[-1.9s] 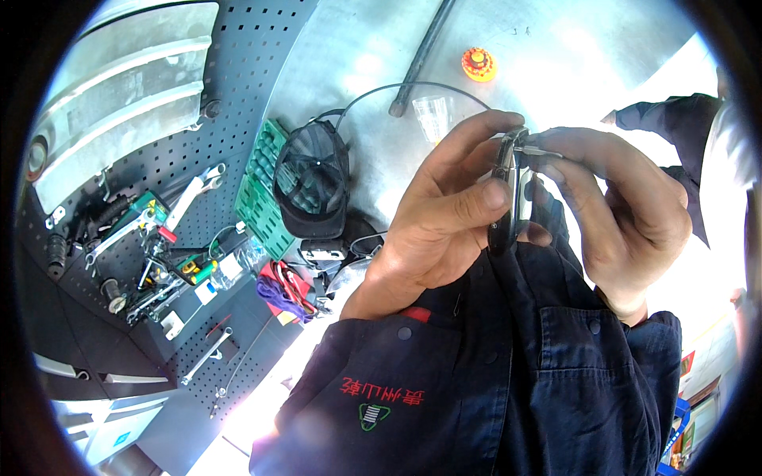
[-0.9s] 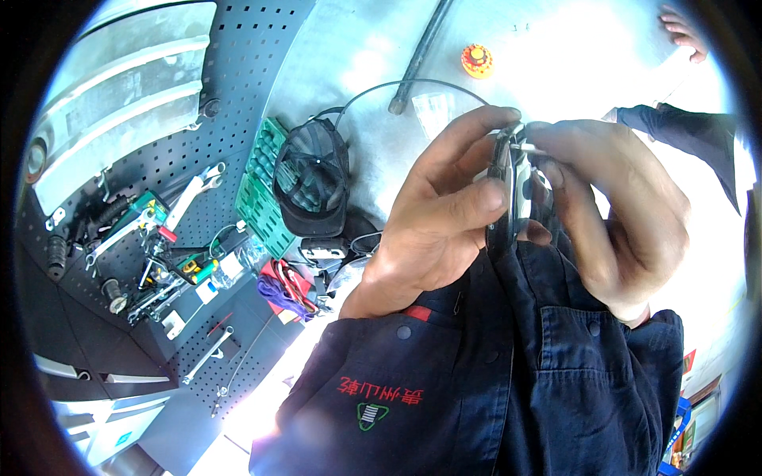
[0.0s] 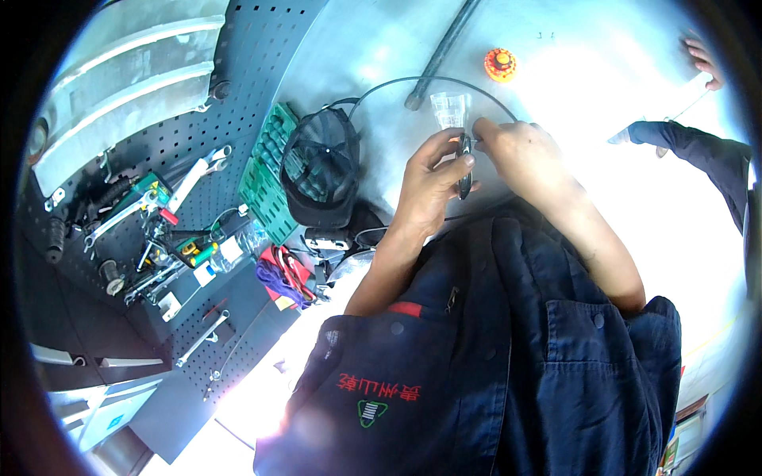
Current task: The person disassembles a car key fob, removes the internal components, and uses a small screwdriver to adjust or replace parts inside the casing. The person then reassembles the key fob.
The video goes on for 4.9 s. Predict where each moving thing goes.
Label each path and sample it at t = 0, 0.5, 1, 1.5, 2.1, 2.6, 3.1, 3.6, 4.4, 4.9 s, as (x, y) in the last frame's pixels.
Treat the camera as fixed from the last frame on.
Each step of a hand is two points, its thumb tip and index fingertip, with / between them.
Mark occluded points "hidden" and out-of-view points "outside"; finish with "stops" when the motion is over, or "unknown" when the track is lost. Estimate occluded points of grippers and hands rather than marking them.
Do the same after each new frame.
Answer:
black and chrome car key fob: (464, 165) (439, 171) (426, 185) (426, 188) (427, 188) (426, 188) (426, 188) (423, 189) (417, 175) (417, 170)
small metal screwdriver bit: hidden hidden hidden (434, 165) (434, 167) (434, 167) (434, 167) (445, 157) (463, 141) (463, 128)
left hand: (471, 160)/(464, 134) (444, 166)/(437, 145) (431, 179)/(423, 159) (430, 182)/(423, 162) (432, 183)/(424, 162) (432, 183)/(425, 163) (431, 181)/(423, 164) (429, 182)/(421, 165) (428, 175)/(414, 153) (422, 176)/(411, 153)
right hand: (497, 144)/(494, 134) (464, 155)/(461, 151) (450, 167)/(447, 161) (450, 169)/(449, 161) (448, 169)/(447, 160) (447, 168)/(445, 158) (444, 171)/(440, 159) (441, 171)/(438, 160) (466, 148)/(468, 139) (469, 132)/(468, 126)

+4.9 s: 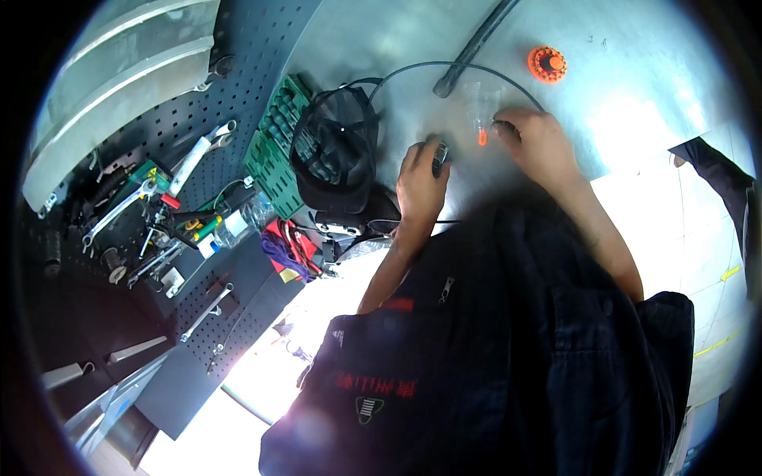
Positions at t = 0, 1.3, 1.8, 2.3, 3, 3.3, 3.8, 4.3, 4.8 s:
black and chrome car key fob: (439, 158) (426, 164) (436, 127) (412, 155) (404, 208) (412, 197) (417, 189) (424, 185) (426, 185)
small metal screwdriver bit: (495, 124) hidden (478, 155) (462, 132) (415, 166) (419, 165) (428, 160) (437, 150) (441, 150)
left hand: (444, 166)/(435, 140) (416, 156)/(430, 141) (429, 118)/(434, 107) (394, 150)/(417, 126) (361, 223)/(420, 160) (400, 231)/(423, 154) (424, 218)/(422, 153) (429, 193)/(429, 151) (432, 189)/(430, 151)
right hand: (502, 130)/(501, 122) (455, 167)/(462, 162) (479, 162)/(486, 158) (471, 141)/(467, 132) (451, 172)/(437, 160) (454, 166)/(442, 156) (460, 164)/(446, 153) (462, 163)/(466, 153) (459, 156)/(461, 144)

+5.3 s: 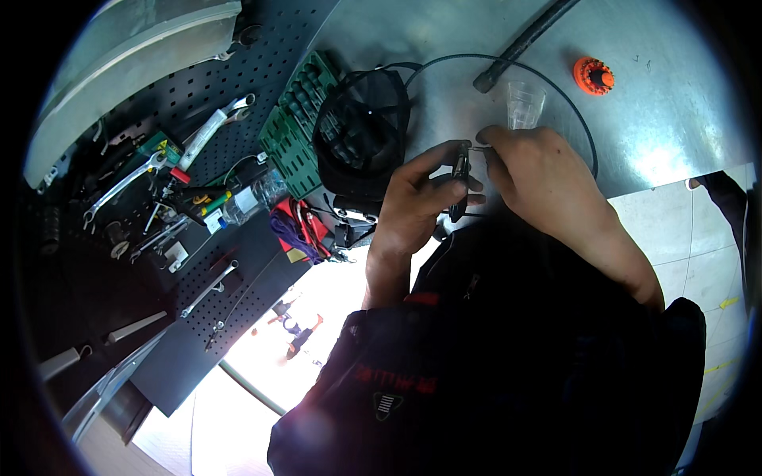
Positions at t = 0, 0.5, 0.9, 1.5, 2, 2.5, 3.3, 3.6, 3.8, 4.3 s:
black and chrome car key fob: (460, 182) (461, 180) (460, 179) (460, 178) (461, 174) (459, 172) (468, 145) (466, 142) (463, 137) (434, 151)
small metal screwdriver bit: (480, 148) (479, 148) (477, 145) (478, 147) (477, 143) (476, 141) hidden hidden hidden (461, 181)
left hand: (466, 186)/(467, 147) (469, 184)/(468, 147) (467, 181)/(466, 145) (464, 179)/(470, 146) (464, 174)/(469, 144) (461, 168)/(468, 141) (466, 130)/(474, 120) (455, 126)/(474, 121) (446, 123)/(469, 115) (391, 150)/(427, 103)
right hand: (499, 158)/(497, 143) (500, 159)/(496, 145) (497, 155)/(492, 138) (497, 156)/(495, 140) (497, 150)/(500, 142) (491, 145)/(496, 140) (508, 130)/(510, 127) (507, 135)/(509, 133) (504, 133)/(509, 131) (492, 187)/(479, 168)

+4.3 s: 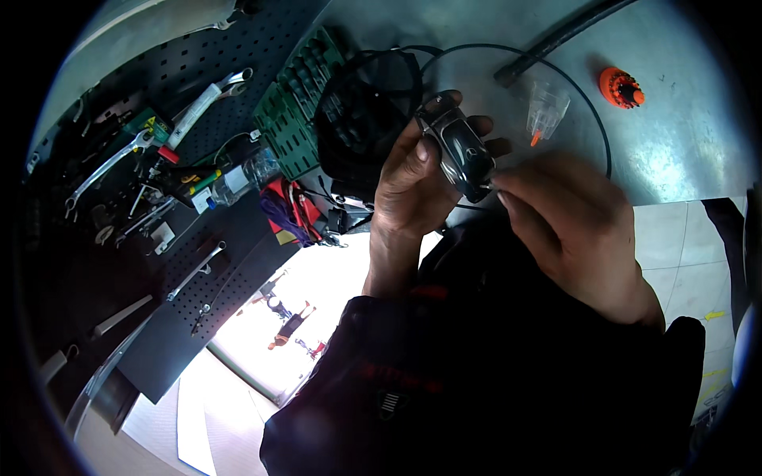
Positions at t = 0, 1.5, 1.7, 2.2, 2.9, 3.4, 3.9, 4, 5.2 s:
black and chrome car key fob: (457, 148) (455, 142) (454, 144) (460, 142) (459, 140) (451, 145) (452, 143) (451, 141) (453, 182)
left hand: (413, 143)/(452, 94) (435, 127)/(451, 105) (419, 127)/(449, 104) (449, 130)/(450, 104) (436, 126)/(453, 108) (415, 126)/(445, 103) (429, 129)/(440, 104) (434, 132)/(438, 101) (375, 160)/(449, 115)
right hand: (518, 196)/(510, 175) (505, 188)/(502, 174) (509, 187)/(509, 181) (518, 188)/(516, 178) (516, 182)/(509, 170) (512, 197)/(511, 187) (517, 197)/(516, 189) (517, 195)/(514, 187) (518, 236)/(501, 212)

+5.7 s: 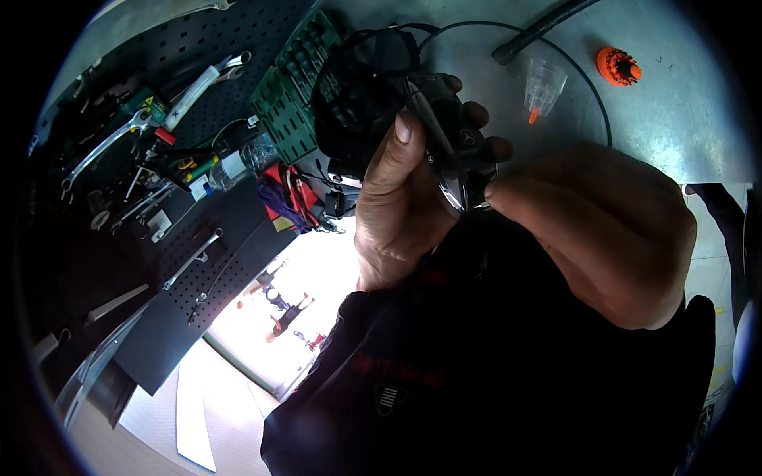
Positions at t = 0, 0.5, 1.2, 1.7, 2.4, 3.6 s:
small metal screwdriver bit: (483, 205) (492, 182) (493, 185) (491, 181) (490, 199) hidden
left hand: (366, 123)/(436, 76) (384, 124)/(422, 76) (408, 140)/(419, 74) (395, 125)/(426, 77) (349, 128)/(431, 76) (334, 125)/(419, 75)
right hand: (515, 205)/(512, 183) (527, 189)/(520, 171) (525, 185)/(521, 177) (521, 186)/(520, 172) (522, 195)/(517, 170) (495, 192)/(490, 168)

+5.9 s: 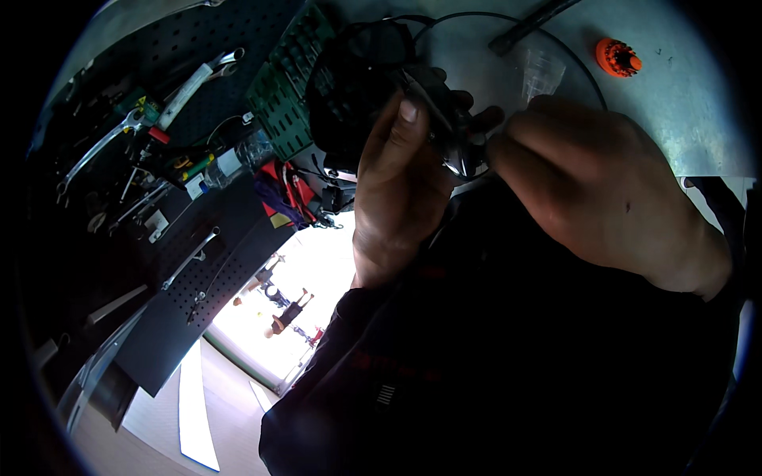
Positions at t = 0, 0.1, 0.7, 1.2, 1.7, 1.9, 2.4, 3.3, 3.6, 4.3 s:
black and chrome car key fob: (445, 123) (448, 123) (461, 134) (460, 129) (460, 131) (459, 129) stops
left hand: (401, 103)/(433, 73) (395, 105)/(438, 75) (402, 106)/(455, 96) (407, 104)/(456, 91) (398, 105)/(448, 92) (397, 104)/(445, 92) (409, 102)/(454, 89) (404, 96)/(455, 89) stops
right hand: (534, 163)/(532, 156) (530, 168)/(530, 159) (523, 178)/(527, 171) (549, 155)/(534, 146) (530, 166)/(527, 158) (527, 170)/(523, 163) (543, 143)/(527, 136) (516, 157)/(509, 137) (519, 167)/(516, 150) (517, 157)/(504, 135)

